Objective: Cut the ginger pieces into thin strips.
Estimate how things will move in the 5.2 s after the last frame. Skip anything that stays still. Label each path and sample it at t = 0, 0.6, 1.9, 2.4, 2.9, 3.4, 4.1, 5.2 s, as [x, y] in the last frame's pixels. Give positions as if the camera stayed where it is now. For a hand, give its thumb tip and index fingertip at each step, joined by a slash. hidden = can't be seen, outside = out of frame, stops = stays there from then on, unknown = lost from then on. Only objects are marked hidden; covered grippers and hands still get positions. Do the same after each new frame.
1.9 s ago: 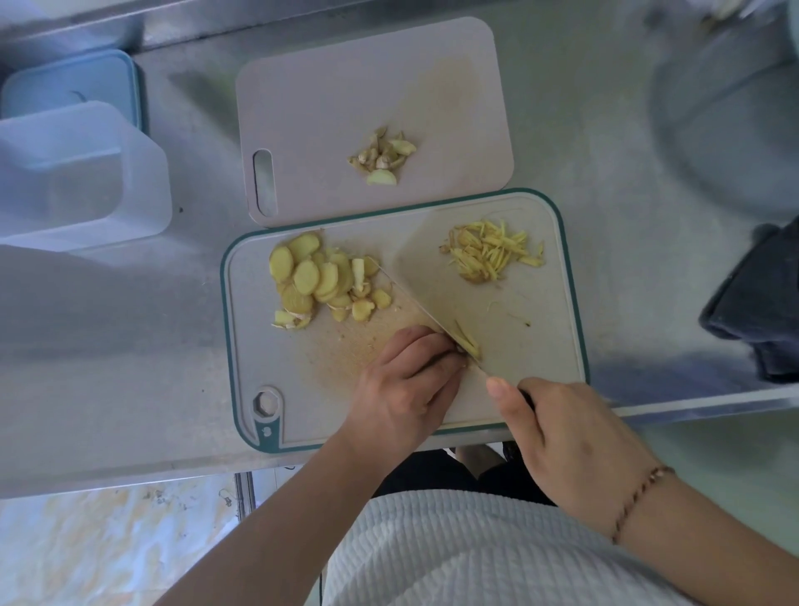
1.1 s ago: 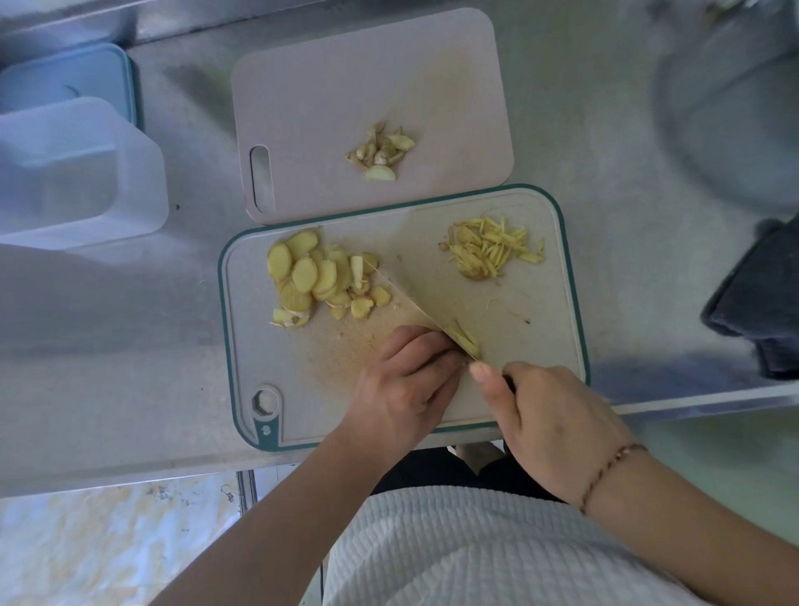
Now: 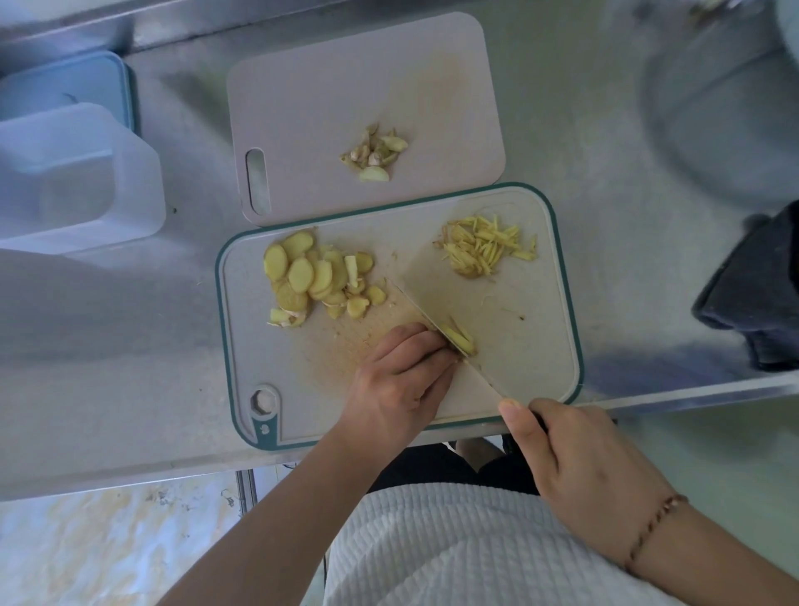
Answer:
kitchen knife with black handle: [462, 355] [448, 326] [452, 344] [456, 347] [452, 344] [446, 336] [445, 339] [437, 330]
left hand: [445, 350]/[449, 343] [444, 350]/[447, 346] [444, 352]/[448, 346] [443, 348]/[446, 345] [446, 350]/[448, 345] [440, 349]/[447, 345] [420, 347]/[441, 347] [410, 351]/[438, 350]
right hand: [510, 408]/[536, 459] [496, 368]/[518, 420] [493, 394]/[518, 440] [497, 396]/[521, 444] [490, 391]/[511, 438] [482, 377]/[502, 427] [483, 383]/[507, 434] [476, 377]/[508, 436]

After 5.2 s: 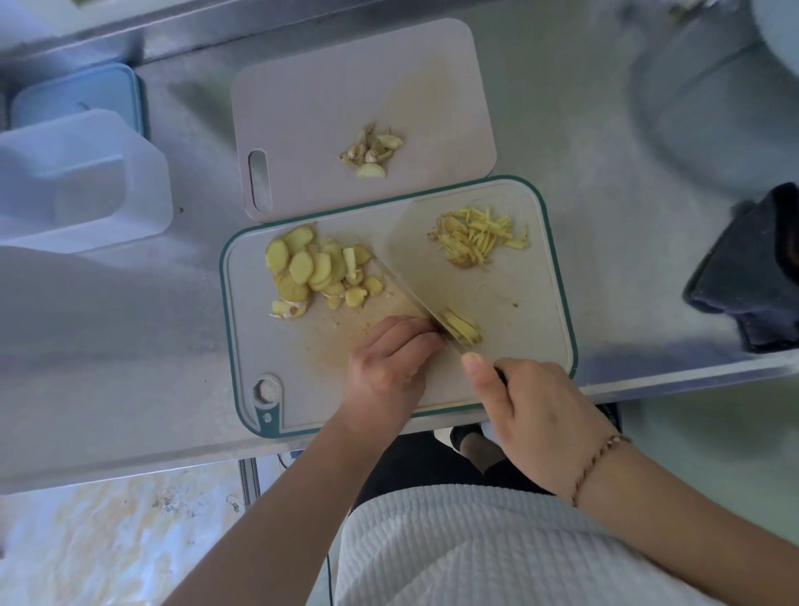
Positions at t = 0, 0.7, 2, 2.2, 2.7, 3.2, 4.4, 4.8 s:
kitchen knife with black handle: [431, 314] [435, 320] [493, 334] [483, 281] [509, 338] [518, 351] [495, 330] [461, 324]
first bunch of ginger strips: [459, 327] [460, 327] hidden hidden [469, 279] stops
left hand: [408, 341]/[434, 338] [413, 333]/[429, 339] [361, 371]/[386, 372] [361, 369]/[388, 370] [467, 323]/[470, 309] [491, 316]/[487, 319] [461, 287]/[467, 273] [449, 268]/[450, 258]
right hand: [468, 356]/[502, 416] [472, 364]/[509, 424] [548, 344]/[600, 381] [538, 292]/[583, 329] [527, 377]/[585, 376] [518, 385]/[575, 380] [503, 372]/[533, 335] [464, 366]/[511, 331]

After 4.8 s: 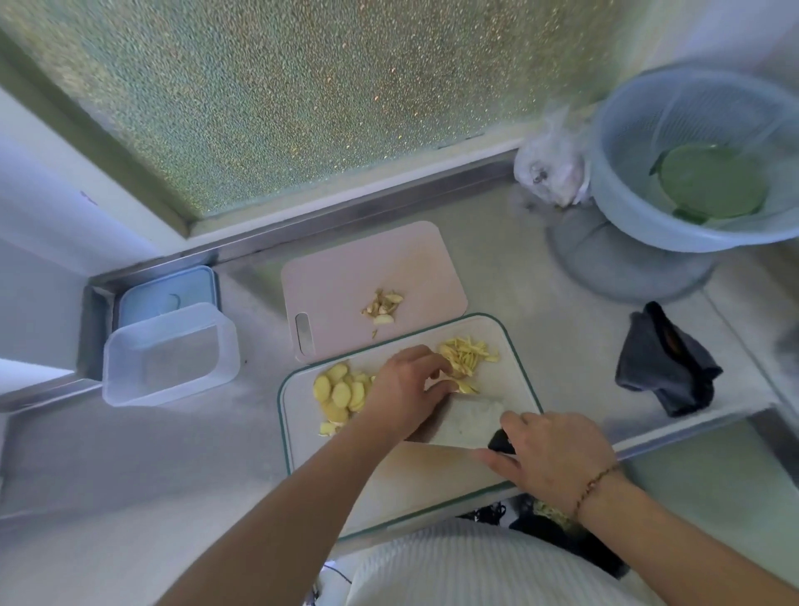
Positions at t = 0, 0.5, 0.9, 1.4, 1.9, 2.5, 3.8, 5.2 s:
kitchen knife with black handle: [464, 422] [472, 420] [467, 424] [459, 405] [452, 402] [454, 404] [454, 408] [469, 398]
pale oblong ginger piece: hidden hidden hidden hidden [379, 392] [412, 444] stops
left hand: [449, 383]/[448, 375] [470, 388]/[493, 390] [466, 395]/[491, 383] [373, 378]/[386, 364] [375, 372]/[386, 367] [373, 381]/[376, 368] [383, 428]/[377, 424] [419, 399]/[426, 402]
right hand: [472, 452]/[499, 423] [471, 441]/[511, 429] [461, 455]/[502, 435] [483, 427]/[508, 478] [475, 429]/[502, 476] [478, 433]/[505, 480] [476, 437]/[504, 480] [494, 431]/[518, 477]

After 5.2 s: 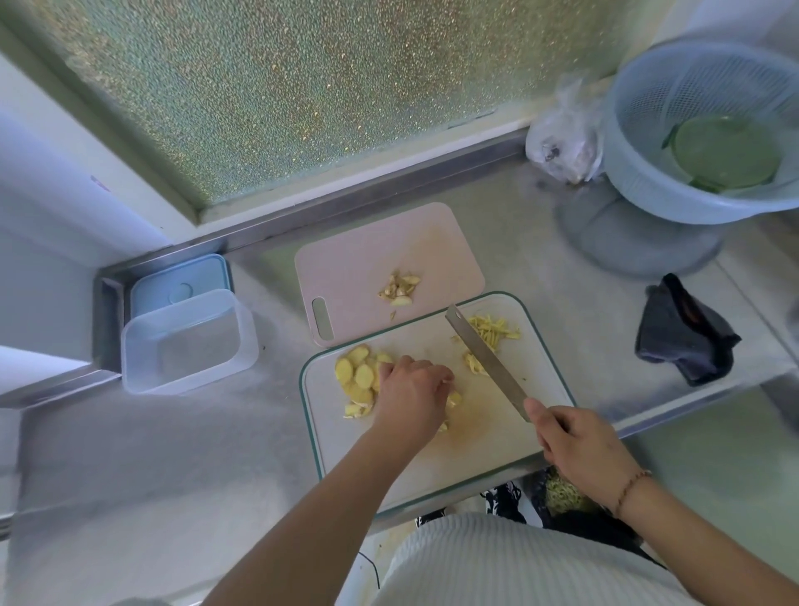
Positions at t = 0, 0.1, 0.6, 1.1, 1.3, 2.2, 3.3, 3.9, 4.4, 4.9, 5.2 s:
kitchen knife with black handle: [497, 372] [497, 371] [484, 375] [483, 383] [475, 391] [473, 386] stops
small stack of ginger slices: [453, 399] [453, 398] [453, 398] [456, 397] hidden hidden [469, 393] stops
pale oblong ginger piece: [443, 426] [442, 424] [421, 416] [400, 409] stops
left hand: [444, 377]/[450, 380] [437, 392]/[438, 397] [444, 424]/[439, 418] [462, 403]/[464, 394] [455, 397]/[458, 397] [468, 392]/[469, 391] [466, 401]/[466, 399] stops
right hand: [526, 402]/[550, 448] [526, 402]/[551, 447] [516, 400]/[544, 444] [519, 404]/[550, 441] [508, 410]/[535, 447] [509, 412]/[547, 450] [507, 413]/[542, 455] [511, 417]/[543, 462] [508, 413]/[545, 455] [504, 408]/[541, 457] [502, 409]/[536, 452]

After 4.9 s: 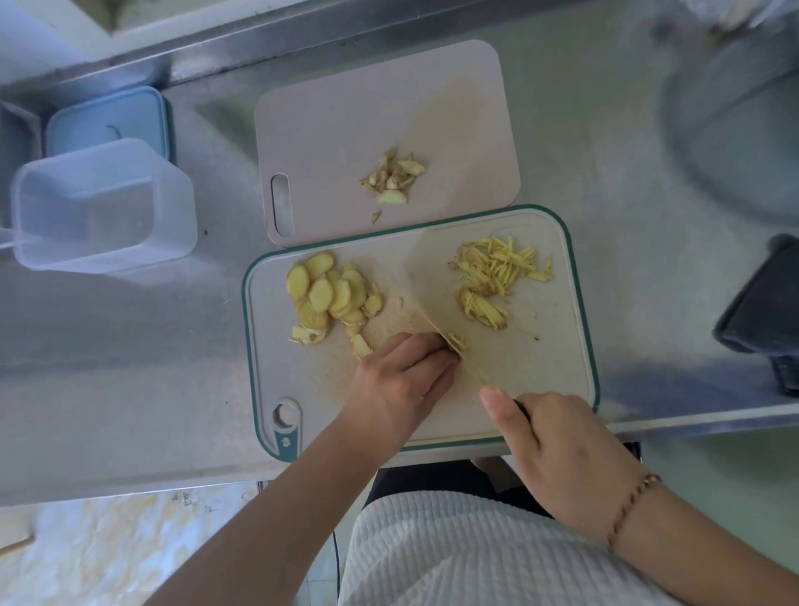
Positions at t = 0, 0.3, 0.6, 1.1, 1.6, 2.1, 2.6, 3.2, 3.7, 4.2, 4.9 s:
kitchen knife with black handle: [452, 347] [449, 345] [452, 347] [443, 335] [440, 331] [435, 326] [436, 329] [441, 337] [428, 313] [440, 335] [450, 332]
left hand: [445, 346]/[449, 348] [442, 347]/[448, 349] [443, 346]/[446, 348] [438, 346]/[444, 347] [439, 344]/[444, 345] [435, 343]/[443, 348] [436, 344]/[442, 347] [419, 354]/[441, 352] [417, 356]/[443, 352] [415, 356]/[440, 355] [424, 344]/[434, 354]
right hand: [490, 390]/[527, 456] [486, 390]/[522, 446] [488, 397]/[529, 454] [483, 387]/[529, 448] [478, 388]/[523, 445] [473, 384]/[518, 442] [477, 385]/[522, 443] [481, 396]/[526, 454] [464, 367]/[503, 427] [479, 395]/[525, 454] [493, 385]/[536, 444]

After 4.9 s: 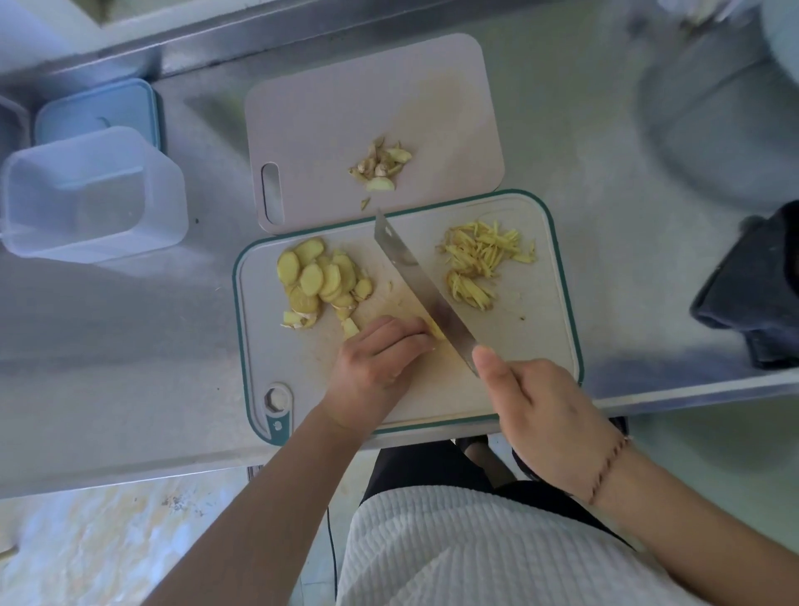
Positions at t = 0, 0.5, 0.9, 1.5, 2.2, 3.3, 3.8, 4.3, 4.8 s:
kitchen knife with black handle: [437, 306] [426, 314] [434, 310] [479, 368] [442, 296] [479, 333] [472, 347] [469, 356] [474, 346]
small stack of ginger slices: [436, 331] [455, 331] hidden hidden hidden hidden hidden hidden hidden
round ginger slices: [312, 279] [312, 279] [312, 279] [312, 279] [344, 283] [403, 341] [403, 344] [406, 351] [400, 348]
left hand: [413, 325]/[423, 336] [416, 331]/[424, 337] [386, 335]/[407, 349] [330, 325]/[348, 326] [360, 285]/[343, 269] [389, 357]/[392, 324] [416, 368]/[406, 375] [419, 358]/[407, 340] [361, 324]/[364, 330]
right hand: [478, 354]/[520, 413] [467, 369]/[508, 425] [471, 349]/[511, 408] [525, 380]/[578, 436] [474, 305]/[519, 373] [513, 345]/[555, 413] [504, 355]/[547, 417] [500, 363]/[542, 421] [508, 357]/[545, 418]

